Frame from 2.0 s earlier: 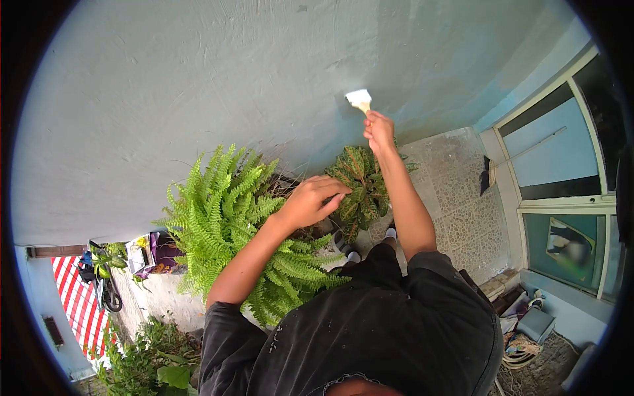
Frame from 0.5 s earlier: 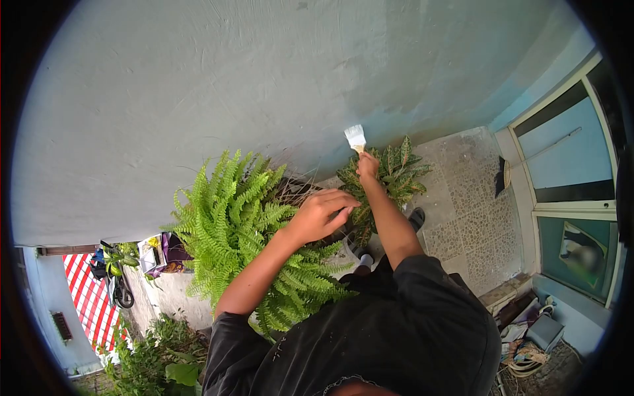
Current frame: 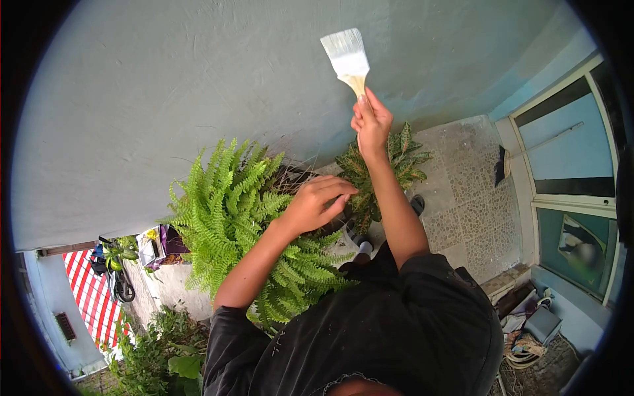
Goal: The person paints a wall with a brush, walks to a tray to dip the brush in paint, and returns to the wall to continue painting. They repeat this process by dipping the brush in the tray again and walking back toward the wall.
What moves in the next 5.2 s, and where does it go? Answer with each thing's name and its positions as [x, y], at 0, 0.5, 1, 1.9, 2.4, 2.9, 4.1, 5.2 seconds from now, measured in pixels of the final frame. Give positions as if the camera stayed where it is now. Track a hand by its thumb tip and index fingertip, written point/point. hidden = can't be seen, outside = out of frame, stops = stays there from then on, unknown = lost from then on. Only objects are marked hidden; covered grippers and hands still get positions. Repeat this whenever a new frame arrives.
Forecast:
paintbrush with wooden handle: [352, 72] [360, 127] [350, 74] [381, 82] [376, 113] [386, 103] [388, 89] [405, 165]
left hand: [345, 197]/[353, 191] [348, 199]/[356, 193] [349, 197]/[355, 192] [355, 196]/[363, 191] [358, 195]/[364, 190] [369, 199]/[376, 195] [372, 191]/[379, 187] [314, 271]/[322, 262]
right hand: [361, 97]/[360, 84] [362, 138]/[364, 135] [360, 96]/[361, 88] [388, 103]/[390, 96] [380, 125]/[383, 122] [389, 108]/[389, 110] [394, 109]/[394, 102] [409, 185]/[407, 178]

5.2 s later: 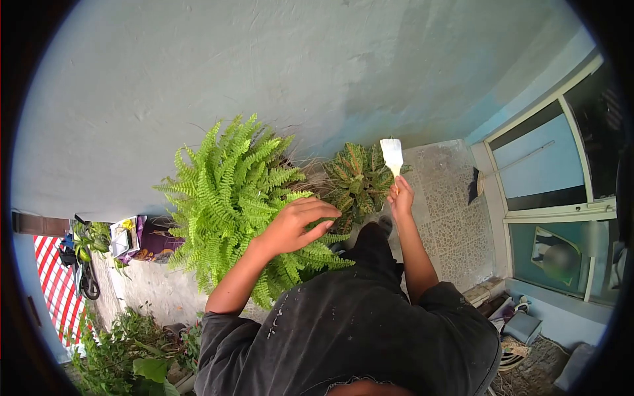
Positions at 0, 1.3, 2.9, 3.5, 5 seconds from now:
paintbrush with wooden handle: [394, 161] [325, 169] [105, 281] [102, 270] [98, 248]
left hand: [329, 223]/[336, 215] [291, 376]/[288, 360] [93, 359]/[83, 341] [76, 333]/[72, 327] [97, 284]/[96, 281]
right hand: [397, 177]/[395, 173] [353, 200]/[338, 183] [115, 285]/[117, 286] [107, 274]/[108, 272] [101, 251]/[102, 246]

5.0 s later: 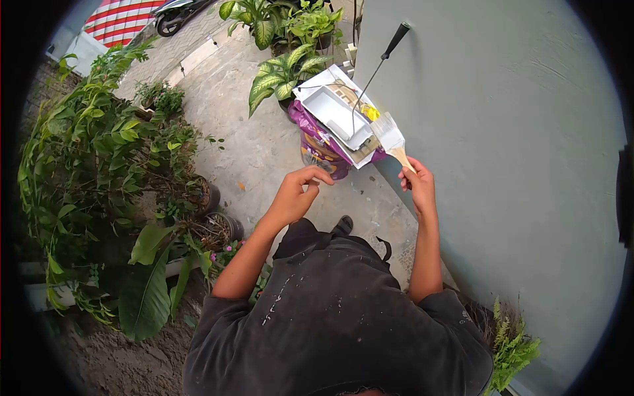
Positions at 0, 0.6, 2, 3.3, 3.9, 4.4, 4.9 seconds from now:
paintbrush with wooden handle: [393, 142] [371, 145] [318, 90] [398, 210] [377, 380] outside outside
left hand: [320, 185]/[330, 184] [306, 116]/[317, 110] [263, 84]/[268, 84] [326, 191]/[332, 195] [370, 346]/[369, 347] [416, 383]/[413, 383] outside
right hand: [404, 169]/[403, 157] [386, 148]/[387, 145] [318, 88]/[322, 89] [392, 236]/[394, 230] [355, 385]/[360, 383] outside outside

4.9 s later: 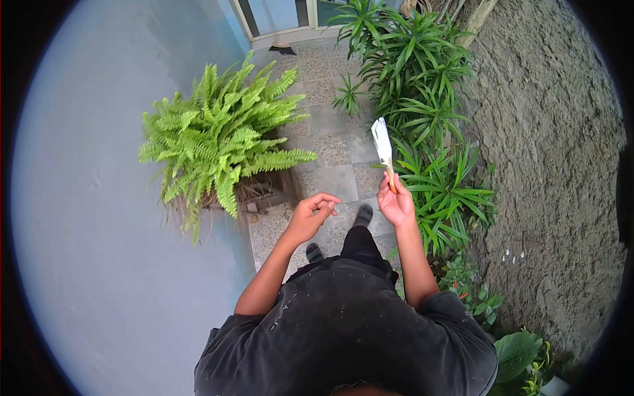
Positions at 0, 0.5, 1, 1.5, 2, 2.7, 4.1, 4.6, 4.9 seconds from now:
paintbrush with wooden handle: [383, 148] [392, 65] [340, 41] [273, 32] [225, 58] [209, 105] [196, 92] [205, 102] [205, 96]
left hand: [333, 203]/[339, 200] [373, 100]/[376, 100] [307, 50]/[310, 51] [249, 31]/[252, 32] [233, 43]/[235, 43] [237, 62]/[238, 61] [238, 55]/[240, 53] stops
right hand: [397, 175]/[388, 169] [413, 84]/[404, 80] [357, 53]/[351, 53] [289, 34]/[285, 36] [236, 57]/[235, 58] [215, 104]/[215, 104] [204, 90]/[204, 91] [213, 100]/[212, 100] [212, 95]/[212, 95]

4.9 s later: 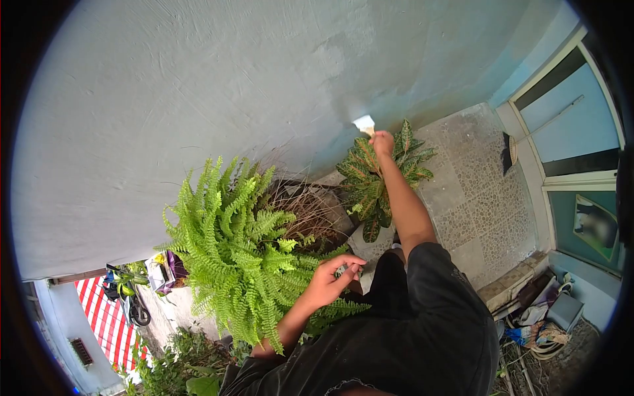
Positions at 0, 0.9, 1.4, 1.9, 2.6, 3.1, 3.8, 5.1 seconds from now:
paintbrush with wooden handle: [367, 126] [374, 126] [376, 96] [386, 112] [385, 120] [396, 81] [394, 117] [410, 71]
left hand: [355, 267]/[363, 263] [362, 256]/[368, 252] [364, 252]/[371, 249] [377, 253]/[384, 249] [382, 248]/[388, 245] [383, 250]/[390, 246] [388, 251]/[394, 248] [385, 260]/[393, 256]
right hand: [373, 136]/[373, 136] [383, 134]/[384, 133] [385, 113]/[384, 109] [393, 121]/[396, 120] [393, 130]/[394, 129] [403, 102]/[403, 100] [398, 125]/[403, 125] [417, 92]/[420, 92]

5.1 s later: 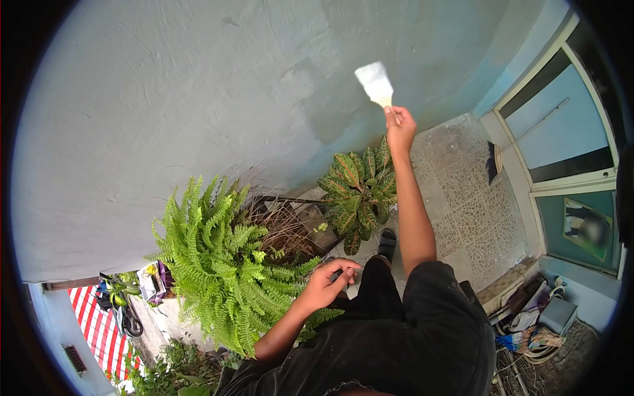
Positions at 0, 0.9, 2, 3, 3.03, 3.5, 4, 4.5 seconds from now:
paintbrush with wooden handle: [378, 89] [357, 120] [331, 35] [363, 231] [362, 233] [341, 254] [305, 265] [189, 299]
left hand: [350, 272]/[357, 268] [338, 279]/[346, 275] [305, 313]/[314, 309] [237, 370]/[243, 371] [234, 377]/[239, 378] unknown
right hand: [385, 109]/[389, 109] [361, 128]/[366, 130] [338, 70]/[344, 73] [368, 260]/[369, 256] [367, 263]/[369, 260] [353, 281]/[355, 275] [326, 292]/[328, 286] [213, 323]/[213, 313]

